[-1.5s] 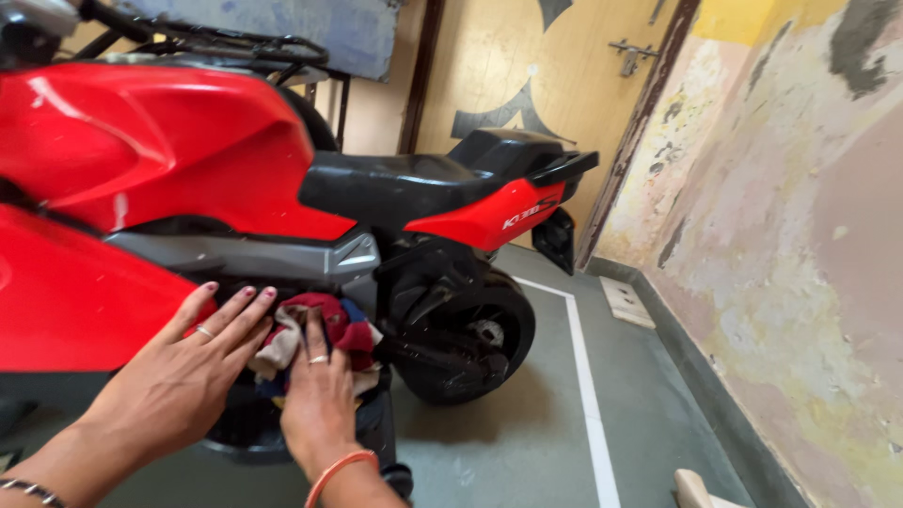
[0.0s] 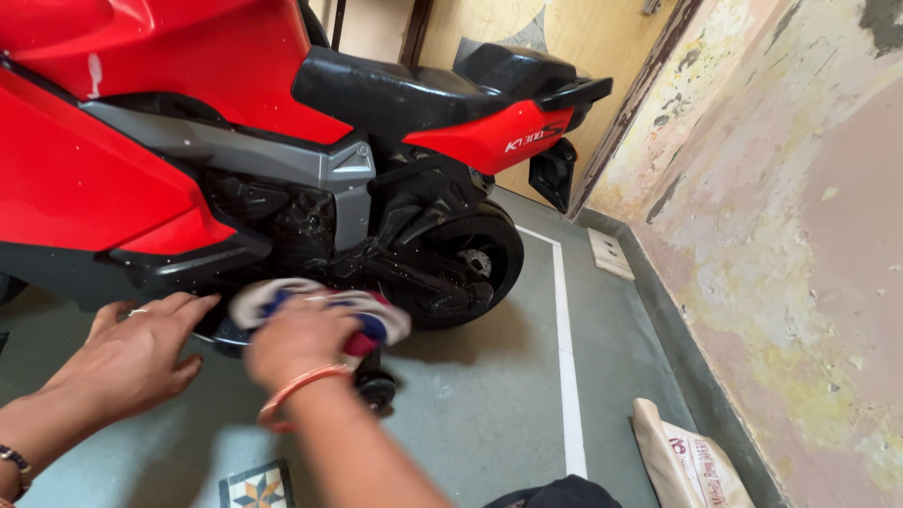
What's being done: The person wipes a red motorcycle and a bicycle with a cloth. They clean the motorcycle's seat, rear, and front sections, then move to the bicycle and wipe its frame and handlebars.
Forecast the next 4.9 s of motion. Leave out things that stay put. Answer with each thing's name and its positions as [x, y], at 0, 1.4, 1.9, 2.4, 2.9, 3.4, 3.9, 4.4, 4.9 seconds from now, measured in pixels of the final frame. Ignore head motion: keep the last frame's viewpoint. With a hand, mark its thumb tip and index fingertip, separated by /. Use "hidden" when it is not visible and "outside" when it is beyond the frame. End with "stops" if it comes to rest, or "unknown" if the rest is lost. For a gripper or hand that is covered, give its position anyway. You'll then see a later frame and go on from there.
multicolored striped cloth: [336, 313] [378, 362] [355, 385] [364, 392] [354, 360] [371, 303] [382, 314] [373, 302] [328, 302]
left hand: [190, 364]/[206, 299] [318, 397]/[341, 355] [342, 388]/[339, 399] [374, 348]/[344, 357] [345, 358]/[349, 365] [349, 316]/[332, 306] [367, 347]/[373, 296] [349, 336]/[365, 281] [255, 288]/[267, 278]
right hand: [274, 335]/[310, 304] [327, 400]/[376, 346] [344, 391]/[391, 352] [359, 362]/[351, 355] [348, 370]/[374, 348] [371, 309]/[404, 278] [382, 311]/[372, 301] [360, 315]/[372, 312] [244, 307]/[279, 281]

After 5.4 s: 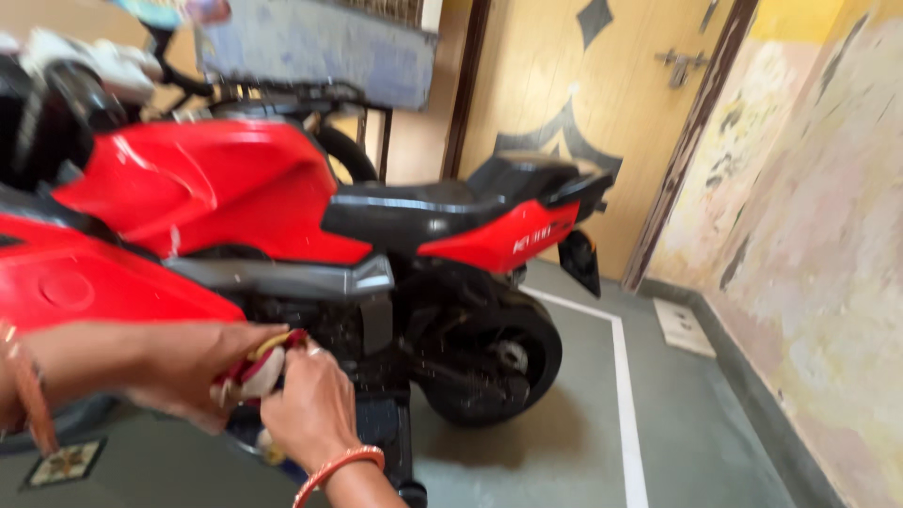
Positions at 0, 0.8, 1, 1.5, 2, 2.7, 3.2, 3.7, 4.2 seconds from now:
multicolored striped cloth: [262, 381] [245, 201] [267, 193] [328, 204] [359, 225] [316, 197] [354, 216] [362, 236] [370, 237]
left hand: [226, 419]/[301, 338] [179, 134]/[205, 139] [216, 109]/[212, 104] [292, 146]/[277, 122] [321, 192]/[317, 194] [333, 220]/[328, 216] [353, 216]/[345, 223] [361, 213]/[350, 227] [347, 217]/[344, 216]
right hand: [265, 383]/[272, 367] [244, 148]/[277, 156] [290, 133]/[321, 133] [300, 183]/[301, 156] [315, 213]/[335, 206] [334, 185]/[350, 198] [355, 206]/[364, 197] [365, 199]/[371, 195] [367, 203]/[372, 219]

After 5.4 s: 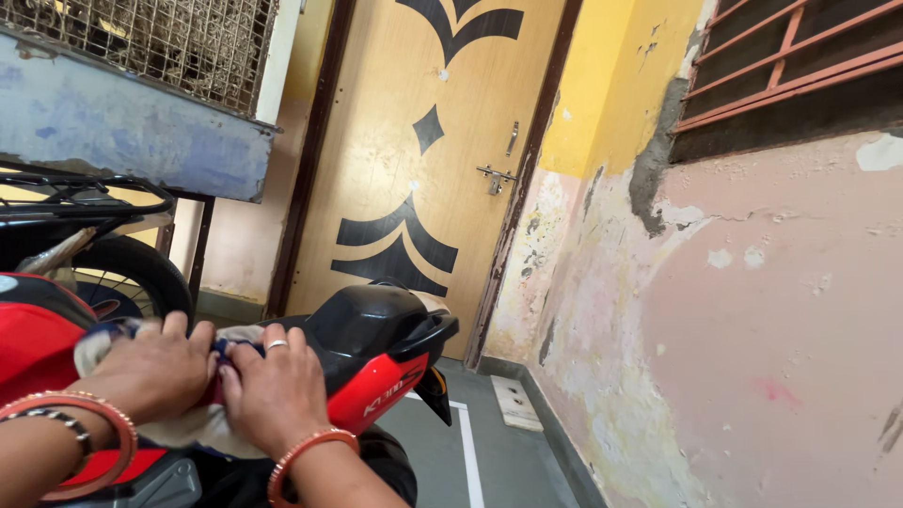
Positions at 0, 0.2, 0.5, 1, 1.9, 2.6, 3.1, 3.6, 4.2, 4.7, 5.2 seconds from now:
multicolored striped cloth: [209, 388] [232, 403] [329, 350] [343, 301] [287, 347] [276, 363] [58, 353] [82, 339] [5, 374] [7, 367] [98, 416]
left hand: [214, 363]/[198, 342] [242, 359]/[231, 338] [283, 325]/[285, 304] [249, 318]/[250, 304] [217, 265]/[186, 278] [213, 277]/[184, 275] outside outside outside outside outside
right hand: [222, 372]/[231, 355] [273, 366]/[271, 348] [279, 327]/[314, 309] [267, 318]/[278, 329] [247, 325]/[247, 313] [188, 355]/[192, 343] [10, 263]/[7, 246] [1, 297]/[8, 287] outside outside outside

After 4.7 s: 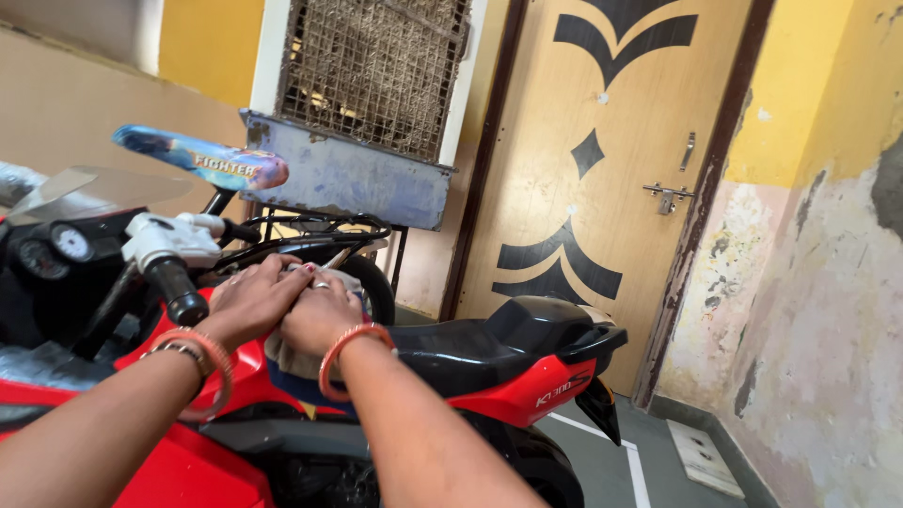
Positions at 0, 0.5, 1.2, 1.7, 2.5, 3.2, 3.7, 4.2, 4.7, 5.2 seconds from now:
multicolored striped cloth: [310, 353] [357, 391] [325, 453] [303, 487] [333, 440] outside [188, 437] [177, 412] [178, 419] [136, 410]
left hand: [308, 269]/[297, 264] [318, 399]/[310, 331] [275, 440]/[272, 412] [254, 421]/[255, 382] [241, 447]/[257, 399] [249, 445]/[264, 396] [77, 412]/[107, 362] [58, 378]/[95, 358] [54, 372]/[82, 340] [29, 383]/[64, 347]
right hand: [281, 321]/[274, 284] [291, 398]/[311, 336] [296, 475]/[280, 443] [286, 472]/[266, 436] [313, 449]/[315, 418] [295, 477]/[287, 442] [142, 408]/[125, 357] [124, 352]/[133, 360] [88, 364]/[115, 378] [29, 432]/[93, 388]

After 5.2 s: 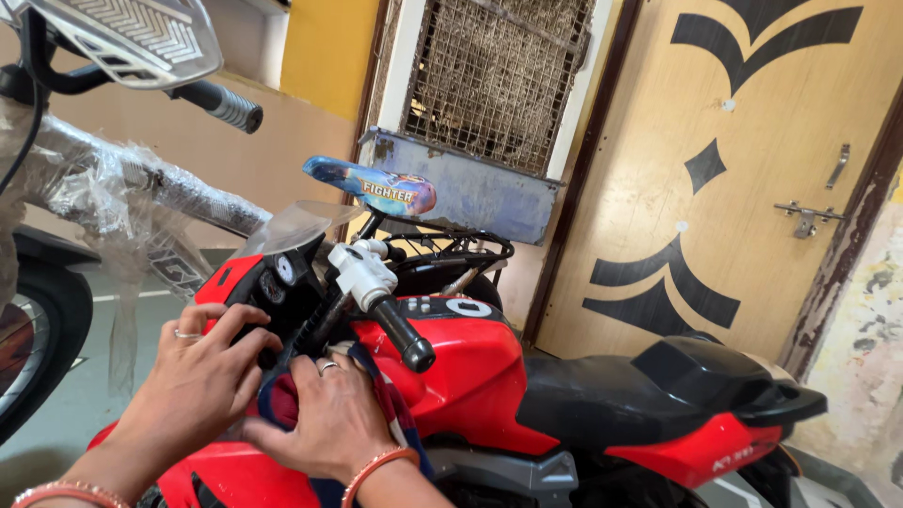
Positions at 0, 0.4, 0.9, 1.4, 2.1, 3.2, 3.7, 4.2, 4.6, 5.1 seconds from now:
multicolored striped cloth: [332, 402] [297, 383] [285, 385] [308, 380] [431, 356] [342, 273] [359, 297] [368, 261] stops
left hand: [255, 369]/[275, 341] [234, 281]/[236, 250] [250, 289]/[258, 251] [260, 262]/[255, 245] [349, 287]/[345, 241] [315, 266]/[325, 228] [323, 246]/[329, 239] [322, 229]/[310, 244] [328, 229]/[314, 242] [330, 228]/[316, 244]
right hand: [264, 411]/[299, 378] [291, 367]/[293, 324] [227, 347]/[267, 272] [327, 411]/[295, 352] [415, 312]/[394, 286] [363, 235]/[362, 227] [326, 285]/[329, 271] [336, 312]/[345, 253] [346, 315]/[345, 257] [353, 318]/[349, 266]

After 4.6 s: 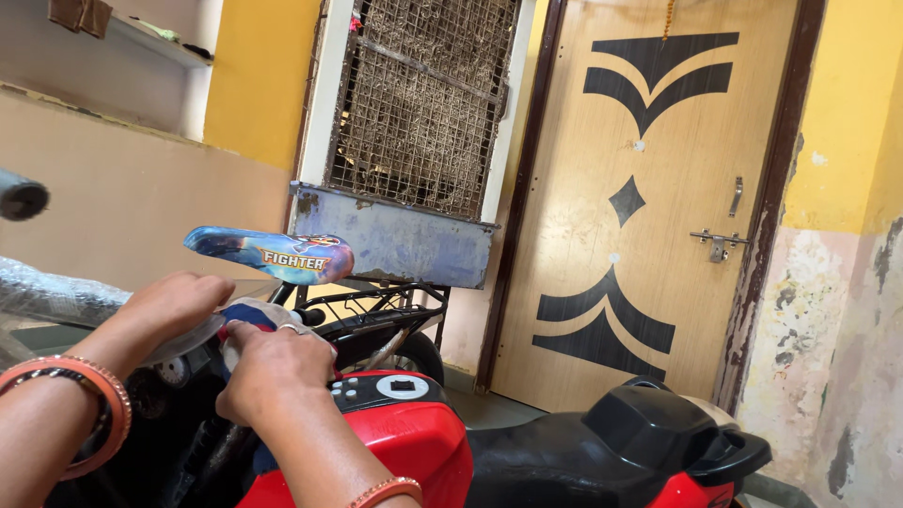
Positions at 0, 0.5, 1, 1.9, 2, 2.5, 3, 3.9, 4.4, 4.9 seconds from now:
multicolored striped cloth: [261, 332] [266, 333] [271, 338] [344, 363] [352, 364] [451, 368] [544, 382] [641, 402] [631, 428] [636, 470]
red toy motorcycle: [367, 473] [367, 473] [385, 478] [445, 495] [453, 499] [524, 479] [600, 477] [680, 506] outside outside
left hand: [220, 290]/[206, 306] [224, 288]/[210, 308] [227, 293]/[232, 293] [283, 298]/[283, 298] [298, 301]/[298, 300] [409, 305]/[394, 299] [511, 320]/[485, 324] [596, 335]/[567, 332] [561, 351]/[527, 330] [511, 359]/[506, 359]
right hand: [229, 408]/[232, 330] [239, 411]/[237, 339] [256, 405]/[239, 338] [334, 416]/[317, 343] [345, 416]/[327, 343] [443, 400]/[427, 339] [537, 392]/[531, 346] [619, 404]/[626, 365] [588, 439]/[613, 373] [552, 425]/[603, 407]

